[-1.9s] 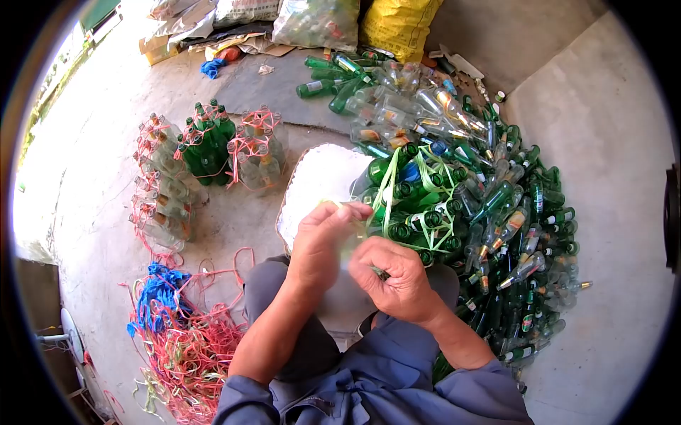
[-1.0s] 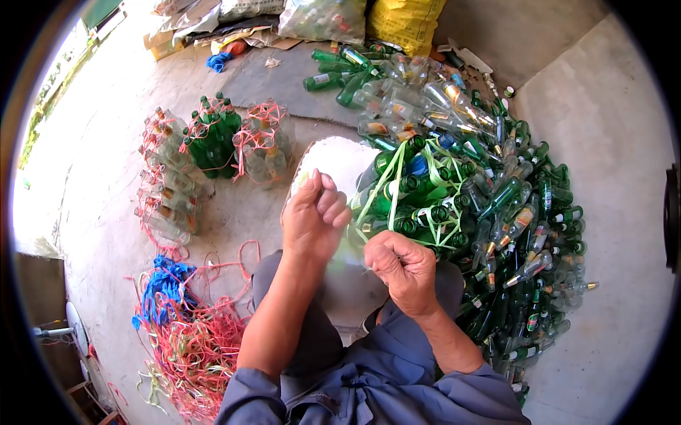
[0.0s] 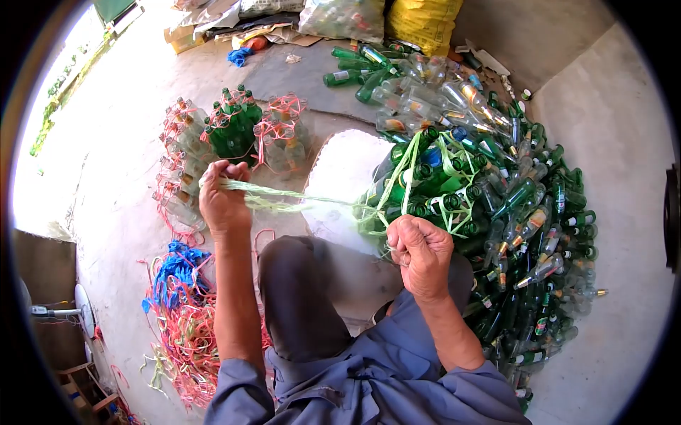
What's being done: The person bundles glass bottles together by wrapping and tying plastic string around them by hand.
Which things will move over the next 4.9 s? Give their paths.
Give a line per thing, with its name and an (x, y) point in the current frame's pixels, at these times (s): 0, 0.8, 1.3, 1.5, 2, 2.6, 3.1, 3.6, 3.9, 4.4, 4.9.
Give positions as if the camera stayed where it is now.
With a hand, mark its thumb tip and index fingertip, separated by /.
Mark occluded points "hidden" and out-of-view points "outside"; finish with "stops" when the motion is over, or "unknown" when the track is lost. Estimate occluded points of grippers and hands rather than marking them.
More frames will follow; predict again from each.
light green plastic string: (356, 205) (359, 218) (368, 217) (383, 212) (388, 218) (384, 204) (383, 200) (383, 195) (382, 194) (383, 194) (388, 193)
left hand: (209, 167)/(223, 164) (231, 244)/(242, 253) (346, 214)/(351, 195) (375, 212)/(379, 198) (377, 220)/(378, 217) (376, 207)/(377, 205) (377, 206)/(377, 203) (367, 198)/(359, 182) (373, 197)/(371, 191) (377, 200)/(378, 199) (379, 195)/(381, 196)
right hand: (403, 222)/(397, 244) (401, 220)/(394, 239) (403, 226)/(394, 245) (404, 231)/(396, 250) (417, 244)/(403, 245) (386, 221)/(392, 201) (390, 209)/(388, 199) (394, 200)/(394, 195) (390, 202)/(393, 195) (390, 205)/(391, 200) (394, 199)/(394, 197)

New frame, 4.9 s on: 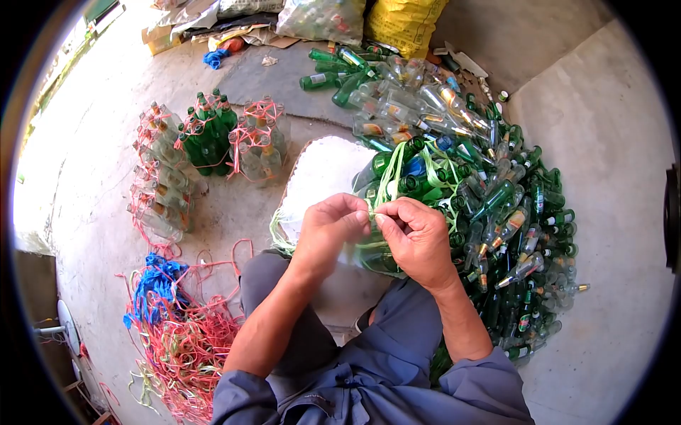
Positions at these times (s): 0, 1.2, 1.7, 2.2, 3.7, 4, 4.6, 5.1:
right hand: (381, 216)/(381, 214) (381, 218)/(381, 215) (382, 210)/(379, 213) (382, 215)/(382, 214) (396, 215)/(400, 206) (384, 214)/(386, 208) (385, 218)/(388, 211) (383, 218)/(389, 214)

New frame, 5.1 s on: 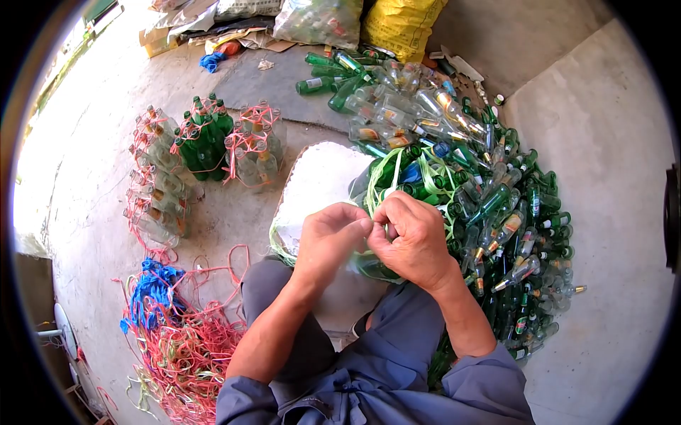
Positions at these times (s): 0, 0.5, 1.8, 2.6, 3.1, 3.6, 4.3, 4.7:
light green plastic string: (371, 208) (372, 206) (369, 206) (374, 208) (377, 199) (373, 195) (372, 190) (366, 188)
left hand: (369, 221)/(368, 223) (364, 219)/(364, 222) (357, 219)/(359, 215) (363, 225)/(364, 223) (350, 215)/(352, 207) (360, 203)/(363, 202) (362, 199)/(361, 196) (357, 193)/(358, 194)
right hand: (381, 226)/(387, 222) (380, 224)/(384, 225) (374, 219)/(373, 213) (376, 221)/(377, 223) (381, 213)/(381, 214) (372, 214)/(375, 218) (380, 205)/(387, 209) (372, 207)/(379, 215)

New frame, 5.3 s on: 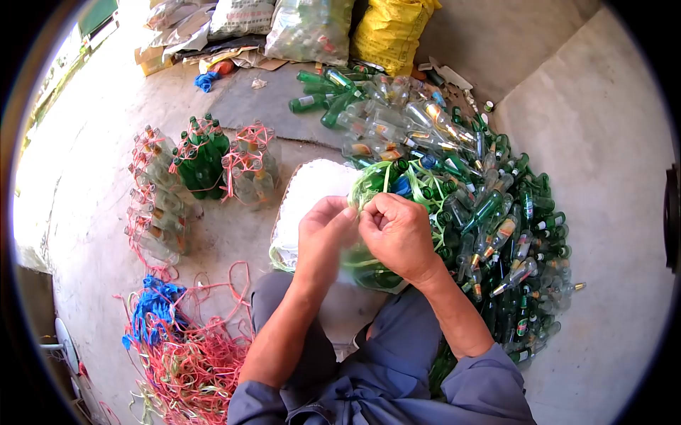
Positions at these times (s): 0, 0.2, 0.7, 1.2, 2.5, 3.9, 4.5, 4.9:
left hand: (354, 209)/(353, 208) (356, 217)/(354, 216) (355, 215)/(354, 221) (356, 213)/(353, 219) (356, 216)/(353, 221) (355, 218)/(351, 222) (358, 220)/(357, 226) (359, 220)/(361, 225)
right hand: (366, 213)/(372, 218) (367, 219)/(371, 222) (369, 217)/(370, 222) (376, 217)/(379, 213) (368, 225)/(369, 220) stops

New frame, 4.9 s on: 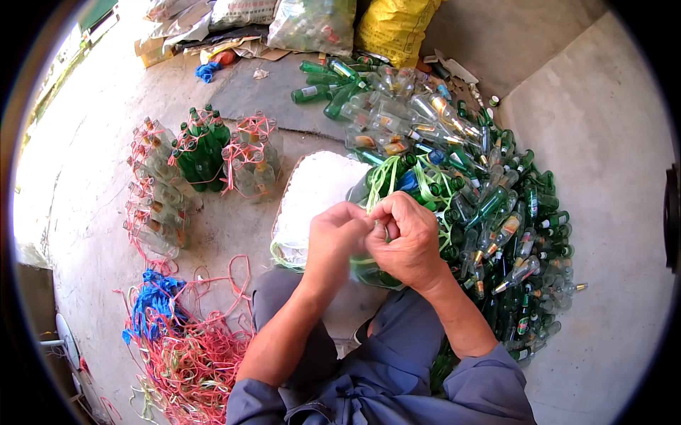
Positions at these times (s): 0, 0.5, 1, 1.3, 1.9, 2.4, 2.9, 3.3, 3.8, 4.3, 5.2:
light green plastic string: (371, 202) (369, 201) (369, 208) (369, 208) (373, 210) (374, 204) (368, 205) (366, 197) (363, 203) (375, 178) (380, 171)
left hand: (365, 218)/(366, 224) (361, 218)/(363, 221) (358, 219)/(358, 222) (361, 220)/(361, 223) (356, 219)/(352, 218) (361, 216)/(360, 214) (351, 212)/(351, 212) (346, 208)/(349, 211) (351, 197)/(363, 181) (367, 176)/(369, 180) (371, 163)/(367, 175)
right hand: (378, 226)/(382, 217) (378, 222)/(378, 215) (378, 228)/(383, 220) (377, 230)/(384, 226) (374, 230)/(389, 229) (376, 221)/(388, 217) (390, 221)/(393, 204) (374, 229)/(374, 214) (360, 250)/(364, 255) (358, 248)/(365, 262) (347, 272)/(352, 282)

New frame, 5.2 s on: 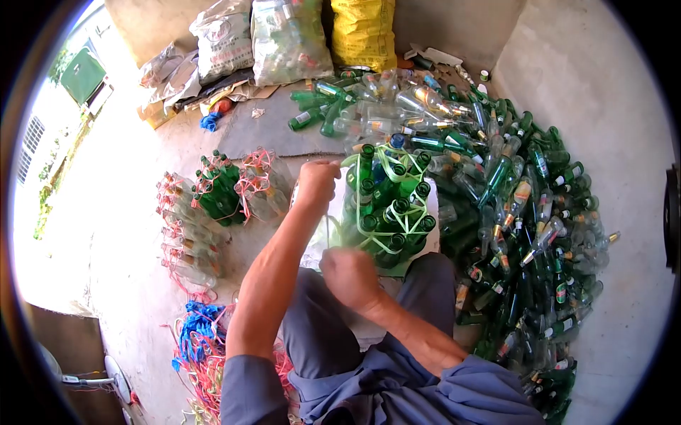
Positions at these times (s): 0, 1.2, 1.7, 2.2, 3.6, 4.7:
light green plastic string: (340, 167) (334, 175) (330, 229) (331, 254) (340, 225) (340, 223)
left hand: (339, 164)/(337, 175) (332, 168)/(334, 179) (332, 177)/(339, 184) (324, 247)/(334, 251) (327, 247)/(329, 249) (314, 259)/(307, 246)
right hand: (326, 255)/(333, 264) (326, 341)/(343, 345) (331, 341)/(348, 347) (337, 362)/(344, 366) (348, 258)/(354, 265) (342, 264)/(338, 268)

